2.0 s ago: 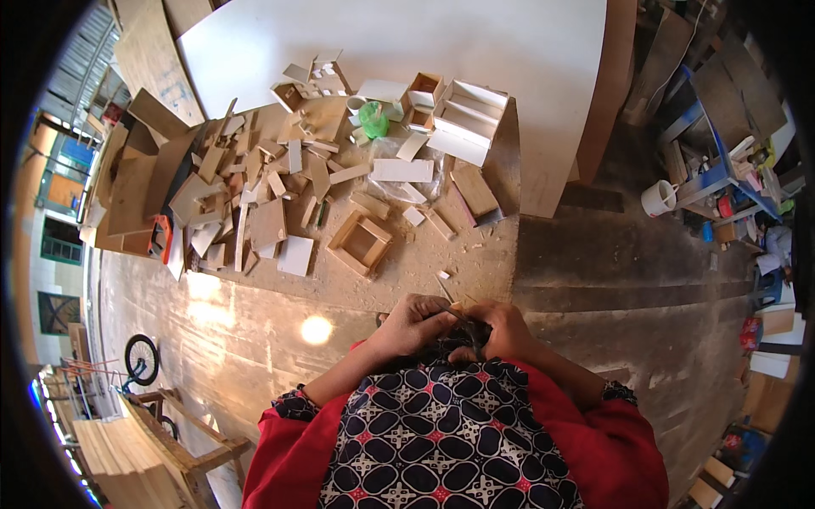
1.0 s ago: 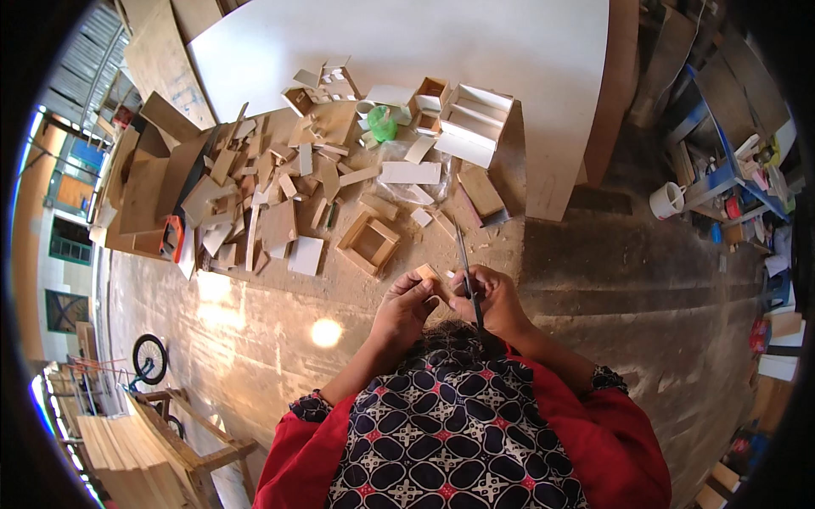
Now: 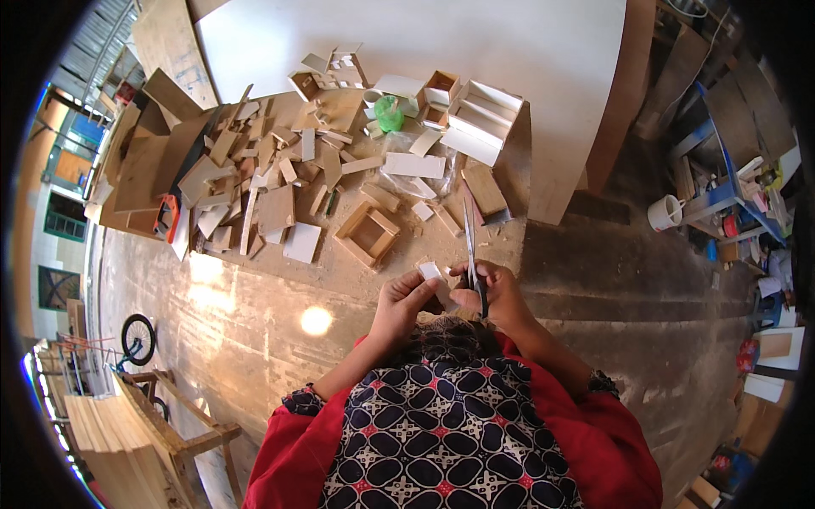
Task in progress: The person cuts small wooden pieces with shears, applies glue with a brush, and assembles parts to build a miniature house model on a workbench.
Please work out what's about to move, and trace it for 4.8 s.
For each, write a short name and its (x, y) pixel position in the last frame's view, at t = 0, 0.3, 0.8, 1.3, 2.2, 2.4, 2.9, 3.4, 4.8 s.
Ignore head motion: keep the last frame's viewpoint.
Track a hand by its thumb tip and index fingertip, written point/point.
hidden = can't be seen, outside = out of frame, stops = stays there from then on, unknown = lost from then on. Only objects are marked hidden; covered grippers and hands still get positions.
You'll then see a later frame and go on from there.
black-handled metal scissors: (472, 258) (477, 248) (472, 249) (463, 255) (438, 283) (437, 284) (435, 288) (436, 296) (440, 303)
small wood strip with one white face: (436, 281) (449, 283) (434, 280) (427, 271) (399, 253) (396, 255) (395, 258) (396, 262) (411, 284)
left hand: (433, 280)/(442, 283) (448, 295)/(454, 295) (430, 276)/(440, 276) (413, 267)/(426, 262) (406, 261)/(408, 262) (405, 263)/(407, 262) (402, 265)/(404, 264) (404, 271)/(409, 268) (412, 288)/(419, 284)
right hand: (454, 294)/(454, 275) (457, 279)/(459, 260) (455, 276)/(455, 264) (447, 288)/(446, 269) (436, 320)/(444, 284) (434, 321)/(440, 284) (429, 328)/(436, 283) (428, 335)/(431, 294) (433, 345)/(448, 310)

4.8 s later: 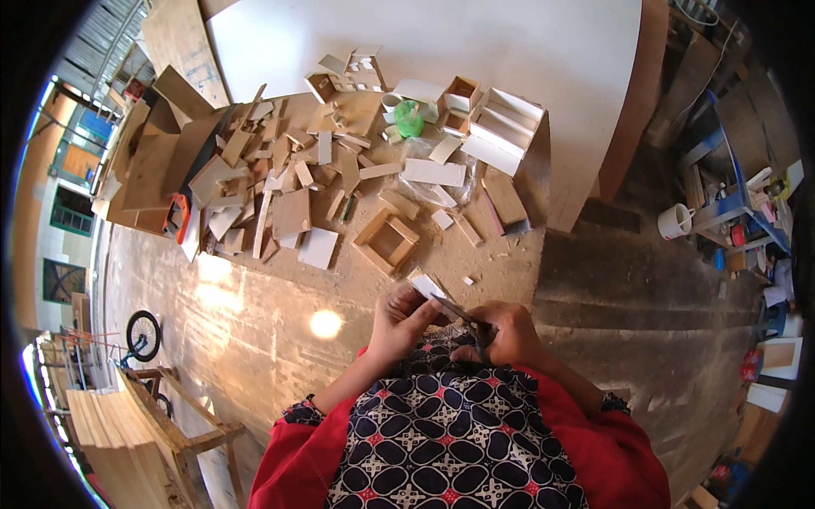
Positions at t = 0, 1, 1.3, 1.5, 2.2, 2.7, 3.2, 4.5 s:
black-handled metal scissors: (461, 314) (473, 322) (474, 319) stops
small wood strip with one white face: (433, 295) (454, 301) (454, 300) (456, 303) (464, 313) (466, 315) (473, 322) (477, 329)
left hand: (434, 299)/(441, 295) (450, 306)/(453, 302) (453, 303)/(458, 300) (456, 309)/(461, 305) (456, 307)/(460, 307) (456, 305)/(460, 300) (462, 314)/(465, 312) (468, 315)/(471, 319)
right hand: (453, 356)/(468, 321) (465, 363)/(481, 327) (464, 359)/(483, 331) (461, 360)/(481, 322) (463, 359)/(482, 326) (466, 358)/(479, 325) (468, 362)/(486, 330) (472, 353)/(481, 326)

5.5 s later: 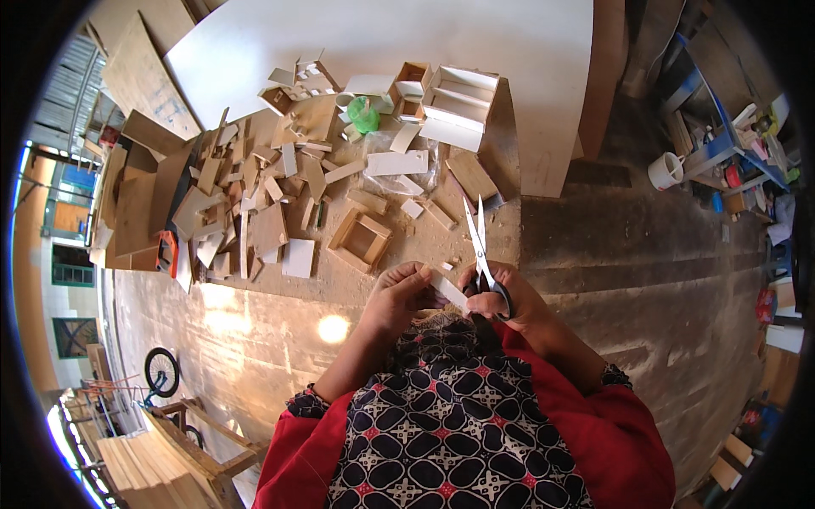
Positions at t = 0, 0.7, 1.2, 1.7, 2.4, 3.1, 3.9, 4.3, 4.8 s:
black-handled metal scissors: (481, 260) (477, 298) (466, 302) (459, 297) (468, 295) (465, 295) (463, 297) (454, 299) (451, 297)
small wood strip with one white face: (448, 290) (420, 268) (423, 260) (432, 275) (447, 280) (445, 285) (445, 286) (445, 300) (446, 306)
left hand: (422, 269)/(435, 274) (423, 273)/(426, 260) (428, 270)/(435, 258) (438, 285)/(444, 275) (454, 292)/(460, 278) (452, 295)/(459, 281) (441, 280)/(446, 277) (430, 280)/(431, 282) (430, 289)/(427, 282)
right hand: (471, 304)/(463, 287) (460, 324)/(464, 303) (457, 340)/(472, 310) (450, 337)/(459, 304) (456, 331)/(466, 305) (454, 327)/(464, 302) (454, 327)/(465, 302) (448, 341)/(463, 302) (451, 337)/(458, 296)

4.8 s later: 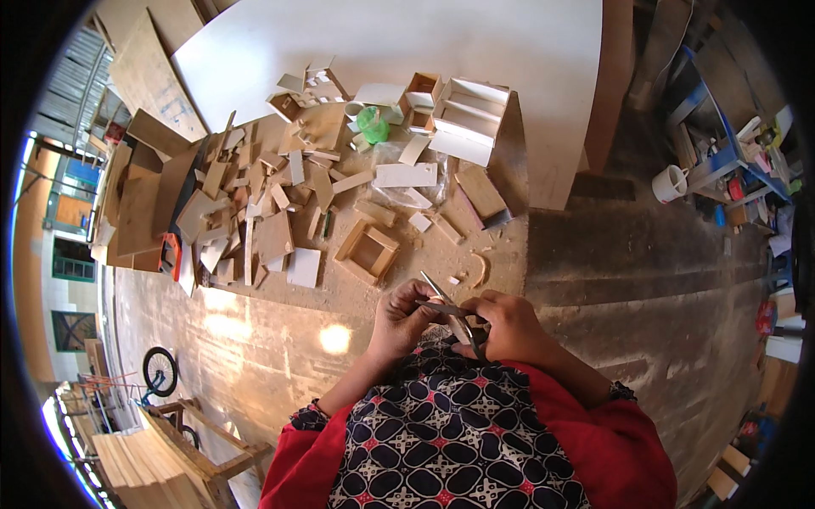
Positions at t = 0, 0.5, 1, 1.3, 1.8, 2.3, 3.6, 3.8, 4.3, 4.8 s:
black-handled metal scissors: (458, 313) (464, 315) (478, 267) (456, 267) (446, 276) stops
small wood strip with one white face: (453, 322) (461, 326) (443, 293) (421, 293) (416, 294) (421, 286) (405, 283) (411, 288) (393, 281) (380, 267)
left hand: (438, 304)/(435, 297) (446, 305)/(447, 303) (418, 280)/(420, 275) (404, 281)/(404, 277) (396, 288)/(396, 286) (407, 285)/(422, 277) (408, 302)/(425, 302) (376, 292)/(389, 289) (373, 293)/(374, 288) (371, 298)/(368, 288)
right hand: (457, 352)/(465, 312) (456, 362)/(471, 320) (483, 298)/(494, 262) (475, 277)/(475, 265) (439, 294)/(433, 295) (444, 293)/(440, 290) (420, 284)/(419, 277) (418, 278)/(418, 277) (407, 263)/(402, 256) (388, 203)/(386, 191)

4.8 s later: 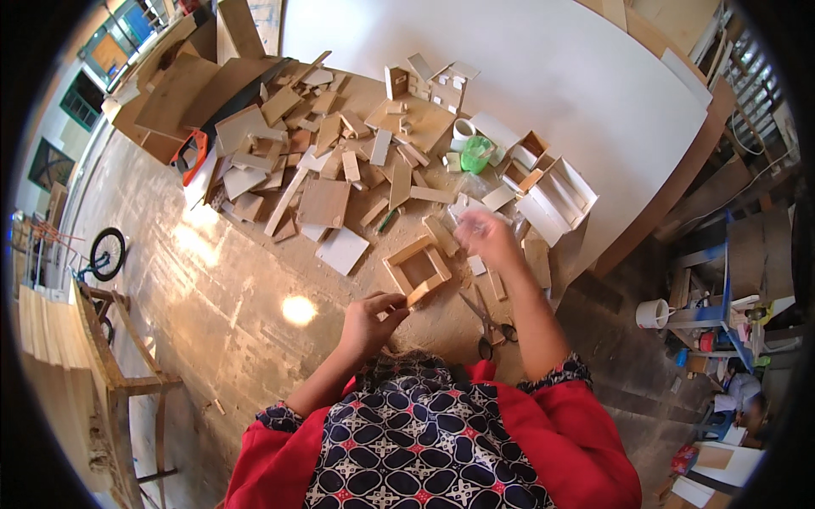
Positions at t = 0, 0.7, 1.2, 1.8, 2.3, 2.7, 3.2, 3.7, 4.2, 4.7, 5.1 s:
small wood strip with one white face: (424, 289) (375, 289) (370, 291) (373, 291) (399, 301) (411, 305) (412, 303) (383, 283) (382, 280) (408, 271) (434, 281)
wooden glue applicator stick: hidden (492, 151) (481, 150) (485, 147) (442, 239) (438, 261) (442, 269) (435, 312) (472, 255) (482, 147) (482, 147)
left hand: (402, 314)/(403, 302) (372, 301)/(383, 291) (366, 301)/(377, 290) (366, 304)/(379, 292) (384, 316)/(407, 304) (397, 320)/(420, 309) (398, 320)/(419, 304) (378, 307)/(395, 285) (374, 295)/(385, 280) (400, 293)/(399, 282) (420, 293)/(420, 284)
right hand: (458, 233)/(459, 221) (486, 150)/(486, 148) (479, 152)/(482, 151) (492, 142)/(492, 140) (486, 236)/(485, 225) (473, 264)/(477, 252) (483, 272)/(485, 261) (475, 312)/(475, 305) (513, 250)/(509, 245) (495, 142)/(500, 129) (497, 198)/(501, 181)

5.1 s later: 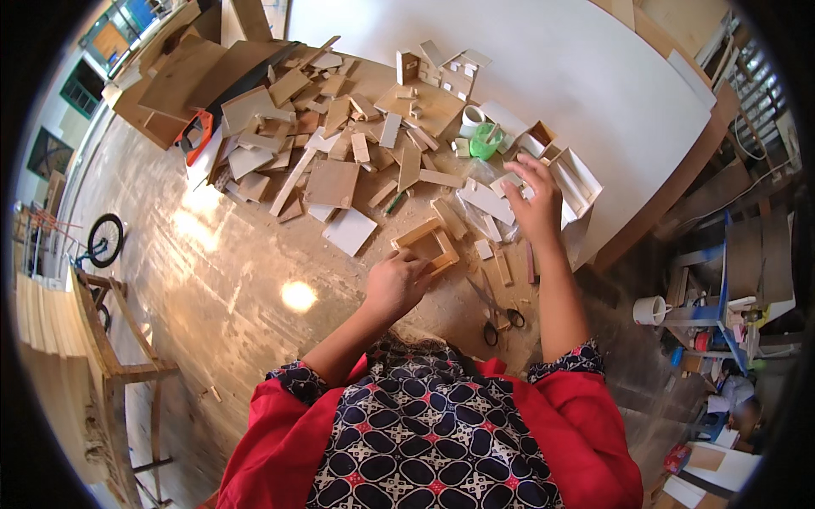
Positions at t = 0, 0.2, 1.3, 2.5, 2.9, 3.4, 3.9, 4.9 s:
small wood strip with one white face: (441, 263) (462, 261) (432, 263) (441, 263) (453, 262) (441, 265) (394, 292) (394, 292)
square wooden miniature house frame: (427, 248) (427, 248) (427, 248) (427, 248) (427, 248) (427, 248) (427, 248) (412, 264)
left hand: (428, 276)/(427, 266) (433, 275)/(431, 266) (409, 280)/(404, 276) (415, 279)/(403, 280) (414, 278)/(402, 280) (412, 279)/(403, 280) (386, 269)/(389, 271) (366, 285)/(369, 281)
right hand: (507, 182)/(511, 166) (521, 216)/(526, 201) (452, 265)/(444, 256) (502, 253)/(500, 238) (508, 251)/(508, 240) (500, 245)/(501, 235) (482, 251)/(480, 241) (448, 261)/(447, 248)

